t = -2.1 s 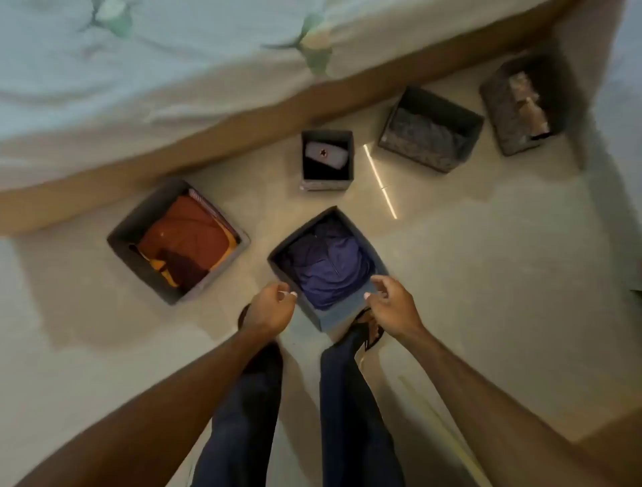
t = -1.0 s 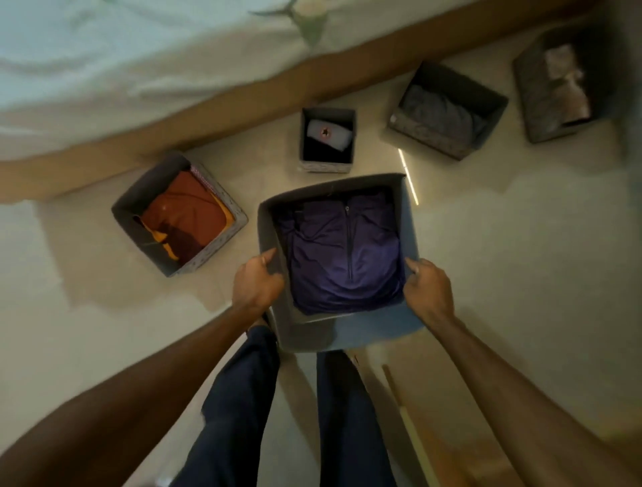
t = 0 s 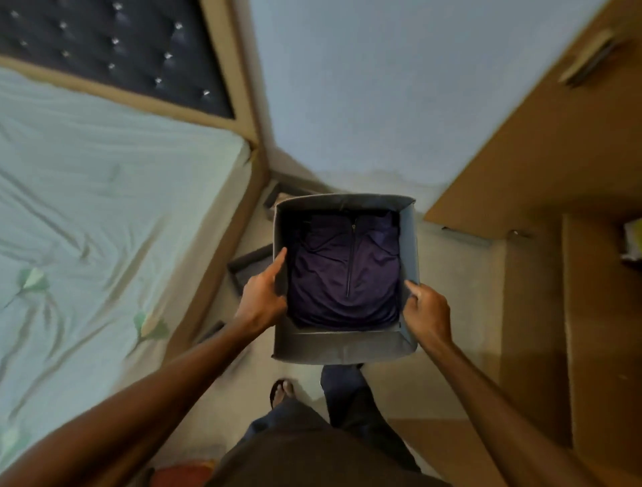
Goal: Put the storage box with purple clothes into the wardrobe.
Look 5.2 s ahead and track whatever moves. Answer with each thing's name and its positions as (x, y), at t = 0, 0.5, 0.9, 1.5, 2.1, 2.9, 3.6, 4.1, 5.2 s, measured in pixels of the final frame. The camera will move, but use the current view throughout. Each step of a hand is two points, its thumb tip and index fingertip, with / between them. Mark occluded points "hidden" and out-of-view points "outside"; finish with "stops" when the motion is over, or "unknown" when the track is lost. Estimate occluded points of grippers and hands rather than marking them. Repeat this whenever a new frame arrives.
storage box with purple clothes: (345, 277) (523, 220) outside outside outside outside outside outside outside
left hand: (296, 297)/(283, 246) (454, 197)/(472, 169) (594, 138)/(631, 115) outside outside outside outside outside outside
right hand: (416, 298)/(408, 279) (583, 274)/(583, 255) outside outside outside outside outside outside outside

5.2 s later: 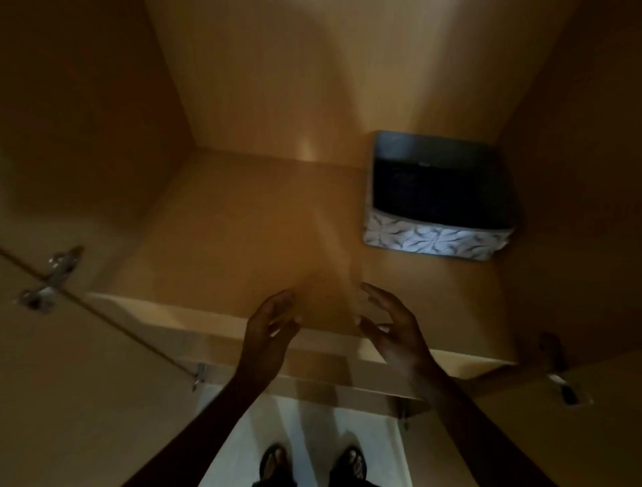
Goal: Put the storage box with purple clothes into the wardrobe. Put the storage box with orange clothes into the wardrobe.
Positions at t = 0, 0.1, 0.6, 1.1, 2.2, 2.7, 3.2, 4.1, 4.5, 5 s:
left hand: (300, 320)/(294, 296) (269, 345)/(263, 322) outside unknown
right hand: (357, 319)/(362, 284) (324, 337)/(328, 301) outside outside unknown

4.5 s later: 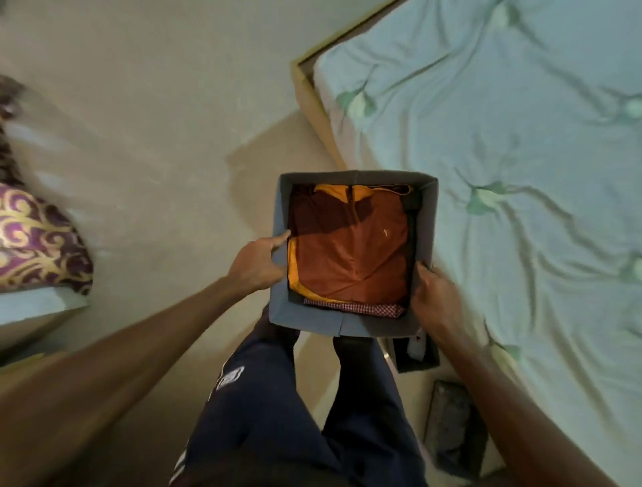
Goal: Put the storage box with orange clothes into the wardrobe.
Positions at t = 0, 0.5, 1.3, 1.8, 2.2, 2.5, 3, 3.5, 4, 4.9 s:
storage box with orange clothes: (353, 254) (477, 379) outside outside outside outside outside outside outside hidden
left hand: (279, 272)/(289, 230) (393, 307)/(447, 275) outside outside outside outside outside outside outside outside
right hand: (427, 288)/(418, 265) (513, 484)/(540, 460) outside outside outside outside outside outside outside outside

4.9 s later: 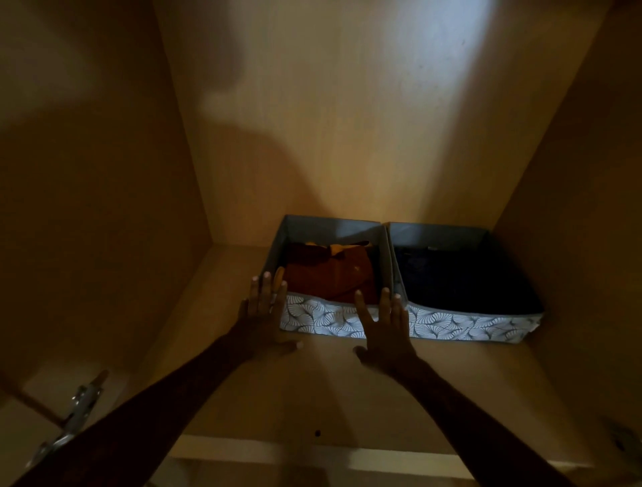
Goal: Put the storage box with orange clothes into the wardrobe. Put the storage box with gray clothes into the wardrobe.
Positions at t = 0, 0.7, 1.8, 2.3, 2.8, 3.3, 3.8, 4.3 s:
left hand: (307, 346)/(282, 281) (307, 353)/(282, 288) outside unknown
right hand: (351, 348)/(362, 289) (358, 343)/(360, 284) outside outside unknown

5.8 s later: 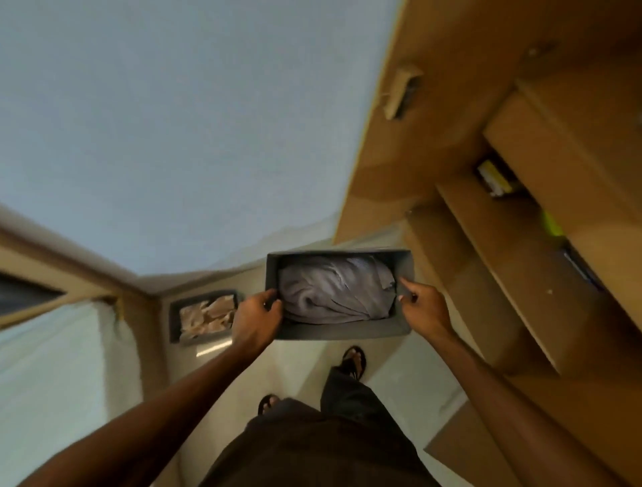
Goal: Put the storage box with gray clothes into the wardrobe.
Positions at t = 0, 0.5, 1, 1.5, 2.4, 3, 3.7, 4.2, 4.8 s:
storage box with gray clothes: (338, 294) (501, 216) (566, 121) (565, 101) (614, 82) (626, 76) (641, 75) (640, 71) (626, 73)
left hand: (278, 300)/(284, 294) (454, 226)/(461, 232) (529, 146)/(534, 142) (567, 87)/(564, 88) (593, 77)/(617, 45) (604, 86)/outside (615, 78)/outside outside (557, 84)/(556, 70)
right hand: (403, 296)/(402, 274) (620, 208)/(605, 185) outside outside outside outside outside outside (627, 81)/(626, 69)

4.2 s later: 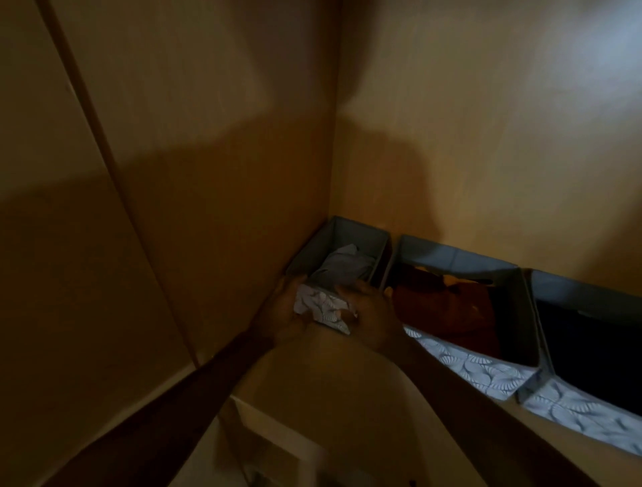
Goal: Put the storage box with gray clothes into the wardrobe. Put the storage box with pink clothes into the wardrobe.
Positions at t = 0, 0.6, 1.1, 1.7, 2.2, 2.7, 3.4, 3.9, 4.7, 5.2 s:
left hand: (315, 311)/(304, 274) (248, 440)/(234, 418) outside unknown
right hand: (336, 306)/(336, 285) (318, 402)/(308, 375) outside unknown

